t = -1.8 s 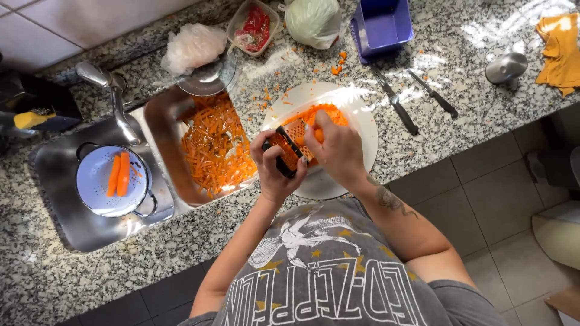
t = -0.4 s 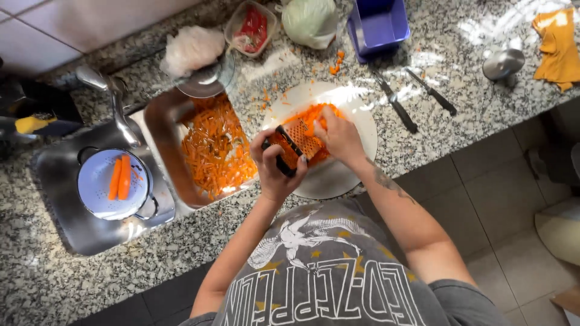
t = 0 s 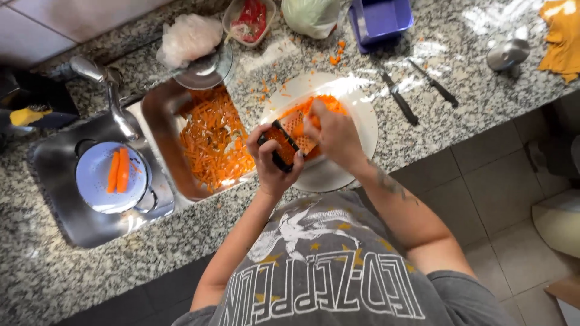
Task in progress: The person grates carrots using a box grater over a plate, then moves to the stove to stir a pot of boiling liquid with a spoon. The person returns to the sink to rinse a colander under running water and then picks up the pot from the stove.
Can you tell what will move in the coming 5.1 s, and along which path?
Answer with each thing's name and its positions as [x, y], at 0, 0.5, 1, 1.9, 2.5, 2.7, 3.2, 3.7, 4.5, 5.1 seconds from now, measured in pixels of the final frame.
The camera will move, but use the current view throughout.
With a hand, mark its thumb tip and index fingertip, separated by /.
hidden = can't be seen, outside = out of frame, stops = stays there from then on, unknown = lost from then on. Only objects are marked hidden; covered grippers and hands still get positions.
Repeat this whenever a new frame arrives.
carrot piece: [311, 123] [318, 121] [312, 130] [312, 124] [303, 119] [313, 113] [301, 122] [311, 114] [300, 119] [300, 122]
right hand: [304, 123]/[315, 123] [303, 123]/[316, 121] [298, 130]/[308, 126] [301, 120]/[309, 126] [296, 114]/[304, 121] [300, 111]/[307, 117] [292, 116]/[299, 120] [302, 112]/[309, 118] [294, 113]/[302, 115] [291, 116]/[298, 118]

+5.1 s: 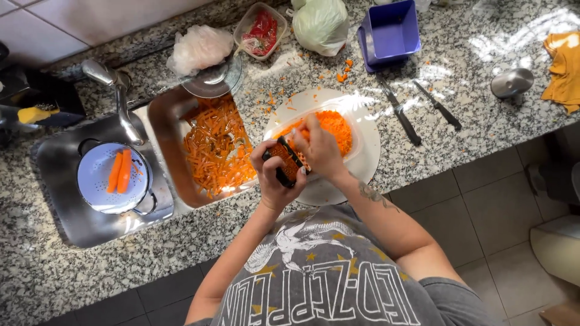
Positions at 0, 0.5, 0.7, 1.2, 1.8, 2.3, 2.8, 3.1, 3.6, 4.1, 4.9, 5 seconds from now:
carrot piece: [304, 135] [316, 136] [316, 135] [310, 141] [310, 133] hidden hidden hidden hidden hidden hidden hidden
right hand: [295, 129]/[302, 130] [305, 134]/[313, 134] [304, 136]/[313, 137] [302, 140]/[312, 140] [303, 135]/[308, 134] [297, 134]/[302, 133] [303, 144]/[306, 138] [301, 140]/[305, 136] [298, 139]/[304, 135] [304, 136]/[308, 136] [307, 140]/[313, 146] [307, 141]/[313, 151]

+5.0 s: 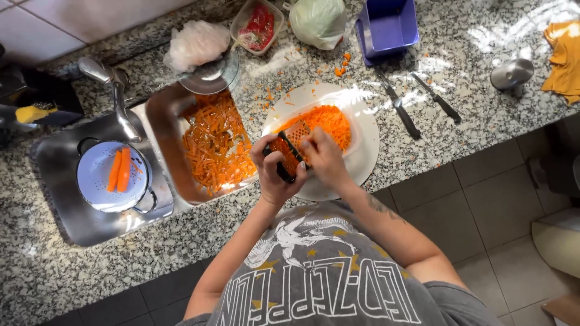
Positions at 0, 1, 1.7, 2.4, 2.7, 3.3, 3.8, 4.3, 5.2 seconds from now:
left hand: [302, 165]/[283, 164] [306, 164]/[286, 162] [305, 164]/[286, 164] [313, 168]/[292, 160] [338, 189]/[319, 164] [562, 212]/outside outside outside outside
right hand: [304, 141]/[310, 150] [308, 139]/[316, 146] [305, 140]/[314, 147] [317, 143]/[321, 143] [372, 146]/[374, 131] outside outside outside outside

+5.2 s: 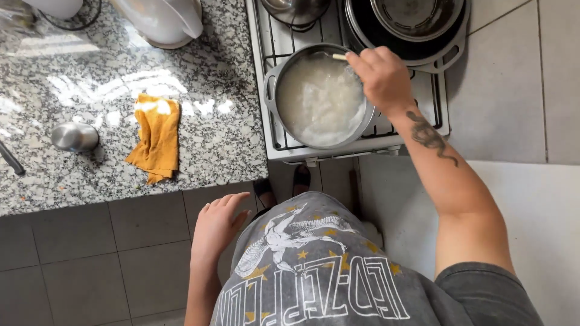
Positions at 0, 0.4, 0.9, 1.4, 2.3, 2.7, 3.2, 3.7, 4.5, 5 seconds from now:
spoon with cream handle: [337, 56] [361, 88] [314, 115] [355, 79] [349, 75] [332, 125] [342, 76] [315, 123] [354, 123] [351, 120]
left hand: [245, 214]/[246, 197] [241, 217]/[244, 198] [241, 219]/[244, 200] [239, 222]/[241, 205] [241, 226]/[243, 206] [242, 224]/[244, 204] [241, 224]/[241, 206] [243, 219]/[245, 199] [243, 220]/[247, 199] [249, 209]/[250, 198]
right hand: [362, 61]/[353, 56] [374, 98]/[369, 94] [339, 116]/[320, 110] [377, 85]/[363, 77] [360, 80]/[354, 77] [353, 124]/[336, 121] [364, 82]/[350, 74] [335, 127]/[321, 121] [371, 121]/[361, 118] [382, 124]/[375, 117]

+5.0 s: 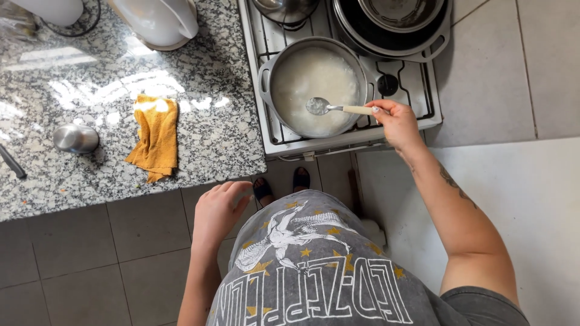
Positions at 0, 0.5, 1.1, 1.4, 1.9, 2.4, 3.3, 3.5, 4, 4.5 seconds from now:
spoon with cream handle: [344, 109] [358, 105] [357, 104] [357, 107] [358, 107] [358, 107] [342, 117] [320, 116] [343, 69] [307, 111]
left hand: [249, 199]/[250, 189] [272, 153]/[270, 147] [300, 123]/[300, 121] [316, 110]/[318, 108] [323, 105]/[319, 110] [321, 104]/[320, 110] [323, 249]/[309, 245] outside [193, 198]/[211, 195] [190, 206]/[205, 205]
right hand: [374, 111]/[367, 104] [389, 109]/[383, 102] [387, 108]/[380, 103] [388, 109]/[382, 104] [389, 110]/[384, 104] [391, 112]/[385, 106] [371, 114]/[359, 110] [350, 111]/[332, 109] [362, 79]/[350, 73] [333, 115]/[316, 109]

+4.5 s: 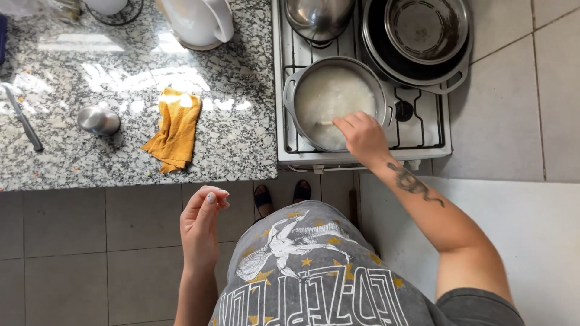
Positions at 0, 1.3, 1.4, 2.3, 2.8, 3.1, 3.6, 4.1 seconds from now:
spoon with cream handle: [328, 123] [357, 81] [361, 94] [370, 90] [329, 121] [352, 90] [426, 85] [444, 73]
left hand: [212, 197]/[225, 198] [212, 208]/[225, 210] [214, 206]/[227, 208] [220, 199]/[232, 201] [235, 194]/[246, 194] [290, 197]/[291, 198] [318, 174]/[325, 176] [325, 173]/[317, 174]
right hand: [353, 130]/[337, 123] [375, 89]/[363, 82] [382, 104]/[367, 98] [388, 95]/[379, 90] [351, 123]/[339, 118] [376, 101]/[364, 96] [457, 96]/[451, 89] [473, 89]/[467, 84]

